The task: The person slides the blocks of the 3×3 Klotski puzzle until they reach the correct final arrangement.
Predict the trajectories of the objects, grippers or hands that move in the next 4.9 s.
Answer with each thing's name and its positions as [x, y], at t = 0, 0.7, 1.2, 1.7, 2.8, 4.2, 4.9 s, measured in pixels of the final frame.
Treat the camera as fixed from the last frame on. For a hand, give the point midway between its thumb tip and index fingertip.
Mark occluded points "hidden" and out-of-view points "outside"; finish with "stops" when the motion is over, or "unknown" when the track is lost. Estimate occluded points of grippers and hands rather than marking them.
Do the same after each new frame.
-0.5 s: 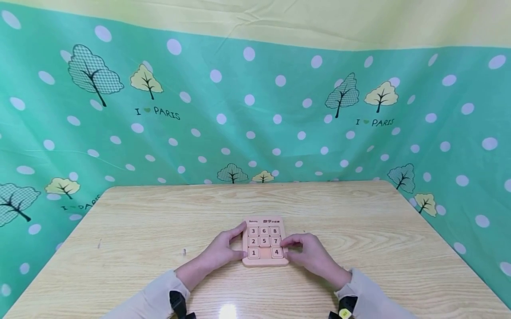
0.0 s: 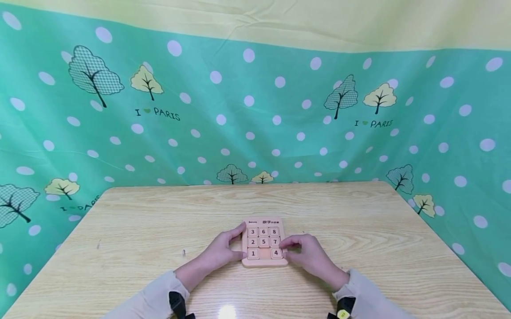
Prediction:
wooden tile numbered 4: [276, 253] [270, 253] [265, 253] stops
wooden tile numbered 7: [275, 242] [275, 242] [275, 242] [275, 242] [276, 248] [276, 253] [276, 253]
right hand: [278, 253] [272, 254] [266, 255] [273, 247] [278, 248] [276, 236] [274, 233]

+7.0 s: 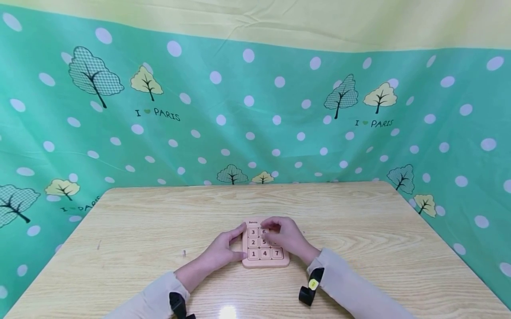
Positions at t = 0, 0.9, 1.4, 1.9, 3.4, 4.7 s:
right hand: [259, 232] [256, 232] [258, 232] [264, 232] [245, 232] [248, 233]

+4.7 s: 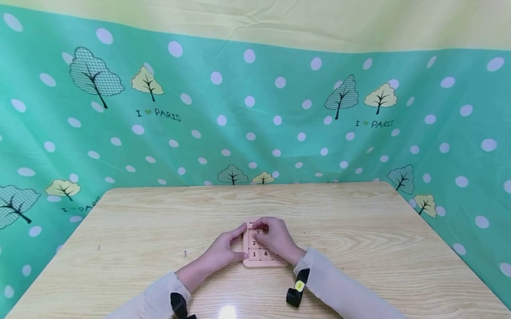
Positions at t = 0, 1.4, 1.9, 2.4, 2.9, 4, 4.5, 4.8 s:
wooden tile numbered 2: [254, 243] [254, 243] [254, 243] [254, 243] [254, 238] [254, 232] stops
right hand: [249, 233] [253, 241] [253, 243] [253, 242] [251, 239] [251, 238] [251, 254] [251, 255]

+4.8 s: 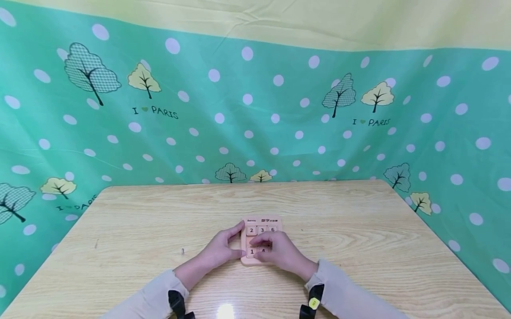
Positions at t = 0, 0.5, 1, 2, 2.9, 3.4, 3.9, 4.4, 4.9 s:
wooden tile numbered 4: [263, 252] [263, 252] [263, 252] [263, 252] [262, 252] [252, 252] stops
wooden tile numbered 1: [252, 252] [251, 246] [252, 240] stops
right hand: [249, 253] [246, 246] [246, 242] [261, 249] [263, 253] [254, 253] [255, 253] [271, 252] [276, 253]

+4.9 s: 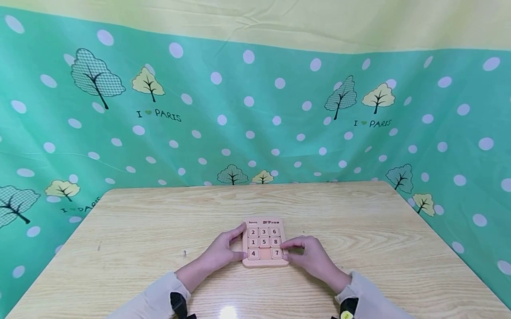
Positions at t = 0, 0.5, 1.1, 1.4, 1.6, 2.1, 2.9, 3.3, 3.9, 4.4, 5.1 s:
wooden tile numbered 7: [277, 253] [274, 253] [266, 254] stops
wooden tile numbered 8: [275, 242] [275, 242] [275, 242] [275, 242] [275, 242] [276, 241] [277, 248] [278, 253] stops
right hand: [278, 254] [275, 255] [267, 256] [268, 254] [272, 249] [277, 244] [279, 249] [279, 252] [278, 244] [277, 234] [277, 239]

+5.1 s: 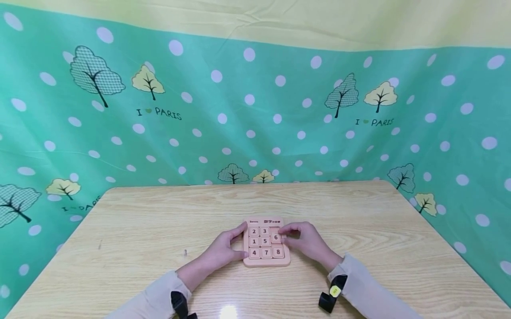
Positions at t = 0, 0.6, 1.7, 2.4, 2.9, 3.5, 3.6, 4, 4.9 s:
wooden tile numbered 3: [265, 231] [265, 231] [265, 231] [266, 231] [272, 231] [275, 231] [275, 231] hidden hidden
right hand: [277, 238] [276, 240] [256, 231] [257, 231] [263, 231] [267, 232] [267, 232] [256, 232] [246, 231]

